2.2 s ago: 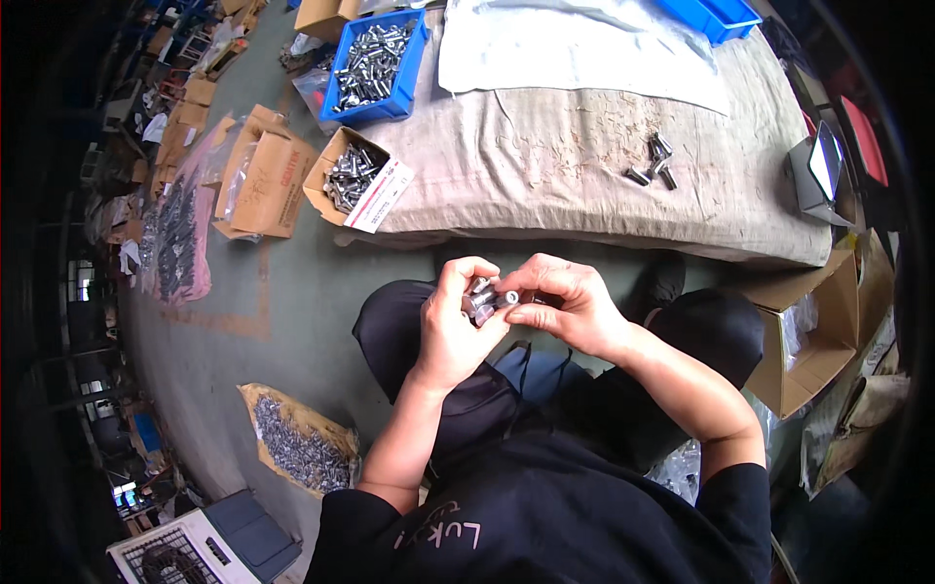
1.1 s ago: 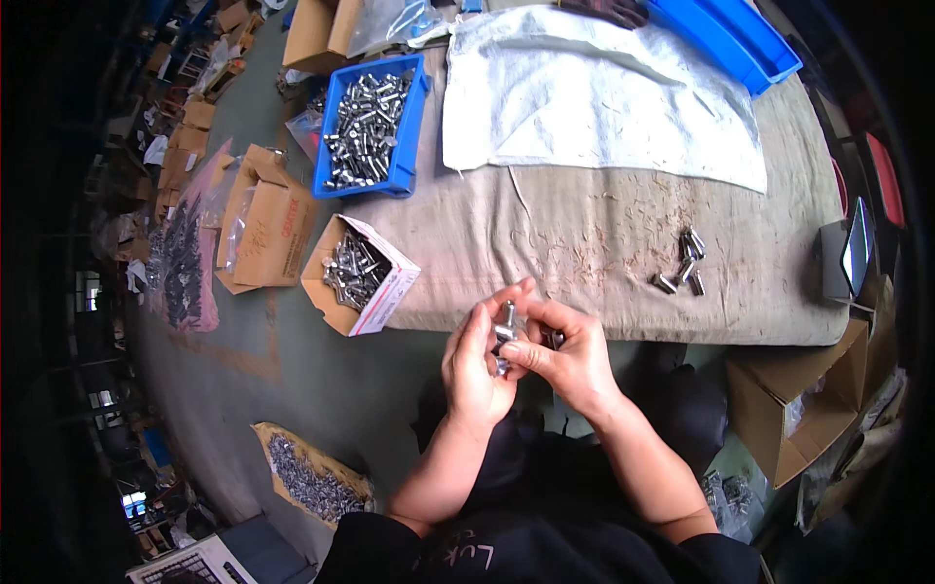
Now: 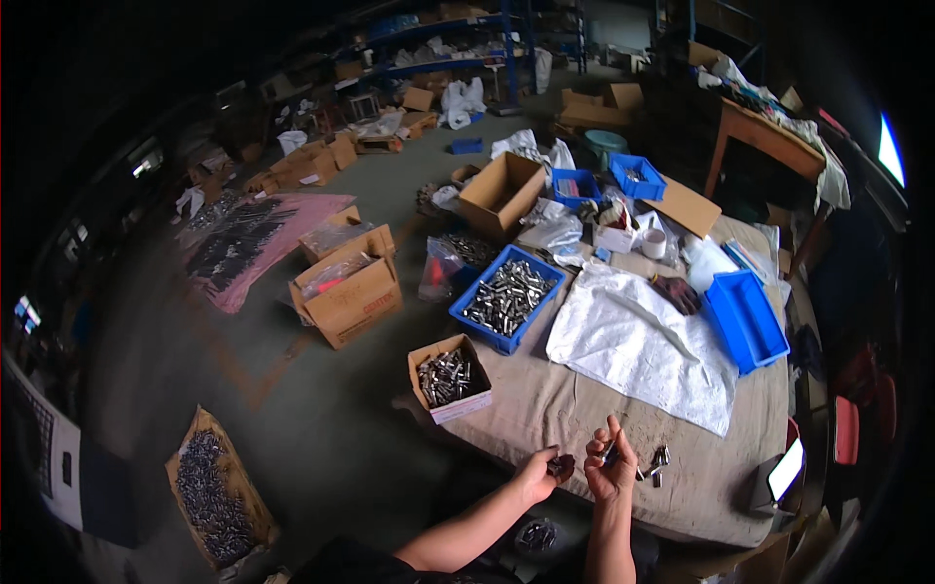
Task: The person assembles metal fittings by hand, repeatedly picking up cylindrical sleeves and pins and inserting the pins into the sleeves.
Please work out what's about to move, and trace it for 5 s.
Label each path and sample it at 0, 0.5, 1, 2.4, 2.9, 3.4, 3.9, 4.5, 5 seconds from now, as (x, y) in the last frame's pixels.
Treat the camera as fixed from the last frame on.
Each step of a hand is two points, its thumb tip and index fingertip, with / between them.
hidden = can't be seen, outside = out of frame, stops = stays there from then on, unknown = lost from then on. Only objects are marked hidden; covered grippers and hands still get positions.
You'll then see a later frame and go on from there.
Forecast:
handful of metal fittings: (560, 466) (568, 458) (596, 477) (601, 495) (468, 465) (463, 490) (475, 498) (502, 492) (483, 493)
left hand: (557, 448)/(561, 450) (563, 437)/(569, 446) (582, 459)/(592, 473) (599, 475)/(612, 476) (452, 448)/(470, 447) (445, 473)/(467, 476) (454, 479)/(473, 483) (455, 490)/(442, 452) (461, 496)/(468, 478)
right hand: (624, 433)/(613, 421) (629, 434)/(626, 433) (626, 432)/(618, 430) (513, 453)/(508, 447) (509, 462)/(506, 453) (470, 500)/(478, 477) (475, 495)/(477, 481) (505, 484)/(497, 480) (474, 495)/(477, 488)

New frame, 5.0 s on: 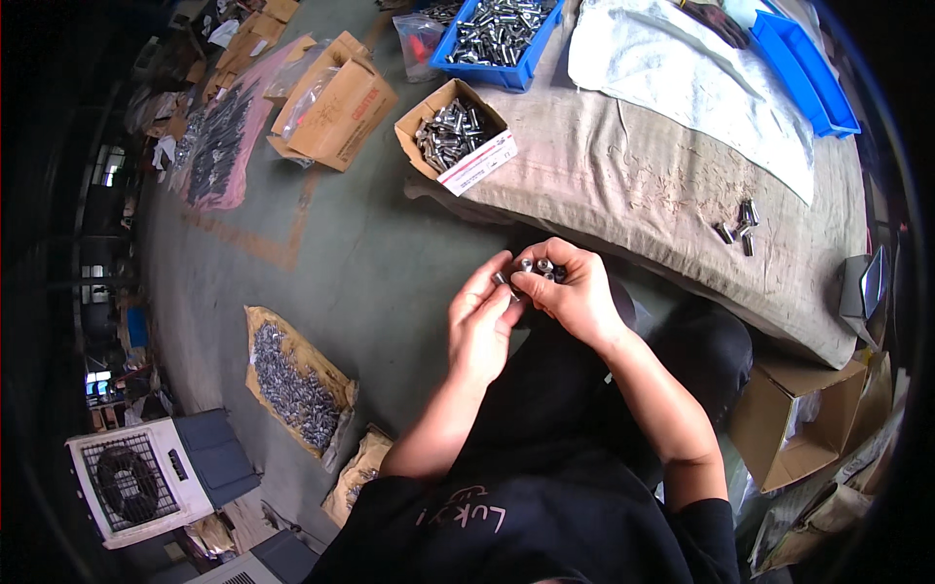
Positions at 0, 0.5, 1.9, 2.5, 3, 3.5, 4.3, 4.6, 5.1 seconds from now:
handful of metal fittings: (530, 274) (500, 322) (551, 302) (533, 272) (573, 327) (556, 315) (559, 318) (549, 334) (552, 340)
left hand: (501, 285)/(506, 256) (486, 268)/(521, 261) (561, 302)/(565, 280) (550, 283)/(536, 217) (569, 348)/(592, 292) (570, 323)/(571, 297) (570, 325)/(573, 293) (537, 290)/(570, 283) (529, 288)/(571, 292)
right hand: (518, 279)/(521, 269) (499, 329)/(488, 308) (601, 308)/(587, 297) (599, 303)/(590, 291) (604, 320)/(595, 311) (603, 318)/(592, 300) (597, 325)/(592, 302) (610, 310)/(606, 307) (566, 348)/(566, 322)

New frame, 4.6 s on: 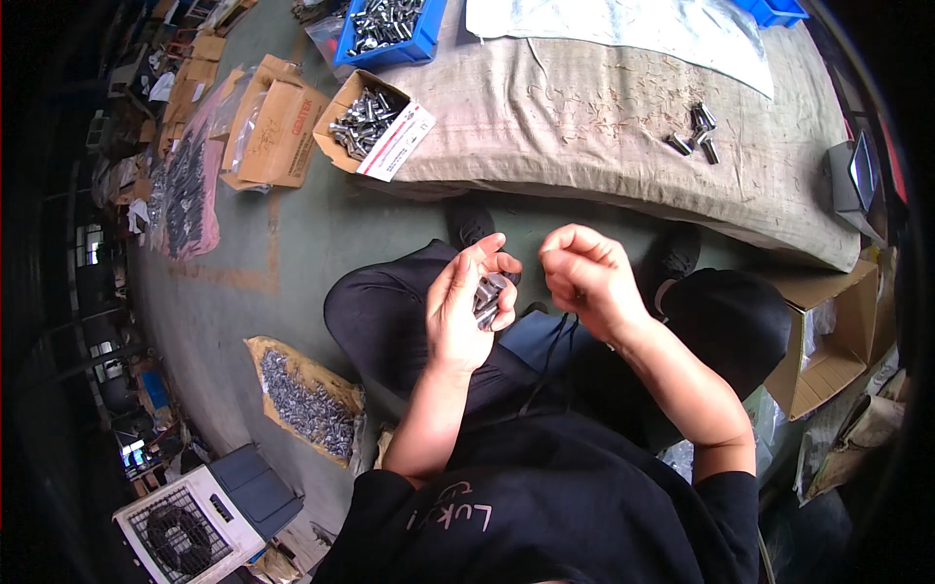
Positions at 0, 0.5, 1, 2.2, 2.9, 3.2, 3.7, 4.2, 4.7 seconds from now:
handful of metal fittings: (488, 298) (497, 303) (507, 302) (498, 276) (451, 246) (477, 230) (516, 167) (567, 170) (579, 158)
left hand: (461, 255)/(500, 239) (458, 254)/(511, 247) (466, 257)/(519, 250) (500, 277)/(505, 249) (470, 233)/(475, 218) (467, 208)/(483, 197) (528, 168)/(529, 152) (551, 170)/(549, 144) (570, 162)/(566, 137)
right hand: (550, 257)/(545, 255) (511, 309)/(505, 281) (517, 303)/(512, 279) (538, 261)/(515, 253) (546, 229)/(532, 222) (552, 213)/(538, 202) (571, 178)/(562, 166) (601, 157)/(584, 164) (601, 151)/(587, 149)

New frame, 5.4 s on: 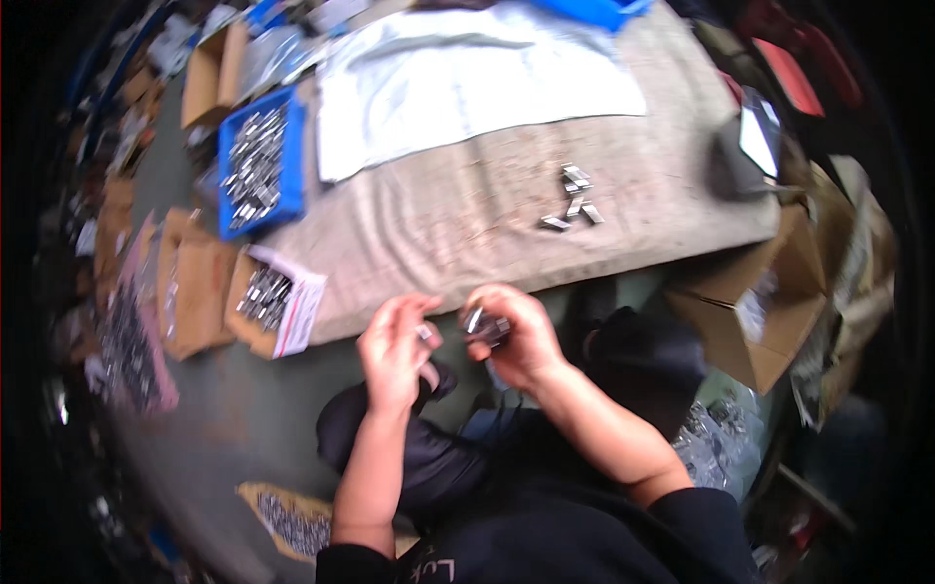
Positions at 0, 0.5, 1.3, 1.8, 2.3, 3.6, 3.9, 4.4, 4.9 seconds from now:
handful of metal fittings: (486, 327) (472, 339) (474, 325) (460, 364) (474, 344) (544, 360) (521, 354) hidden hidden
left hand: (409, 305)/(424, 299) (435, 314)/(425, 304) (425, 319)/(423, 294) (413, 322)/(412, 291) (440, 331)/(430, 300) (367, 333)/(370, 312) (394, 394)/(401, 376) outside (631, 546)/(665, 528)
right hand: (484, 300)/(469, 305) (461, 312)/(451, 314) (473, 303)/(464, 294) (442, 335)/(434, 331) (461, 317)/(453, 305) (527, 338)/(525, 344) (512, 350)/(515, 346) (575, 296)/(576, 279) (773, 144)/(782, 147)

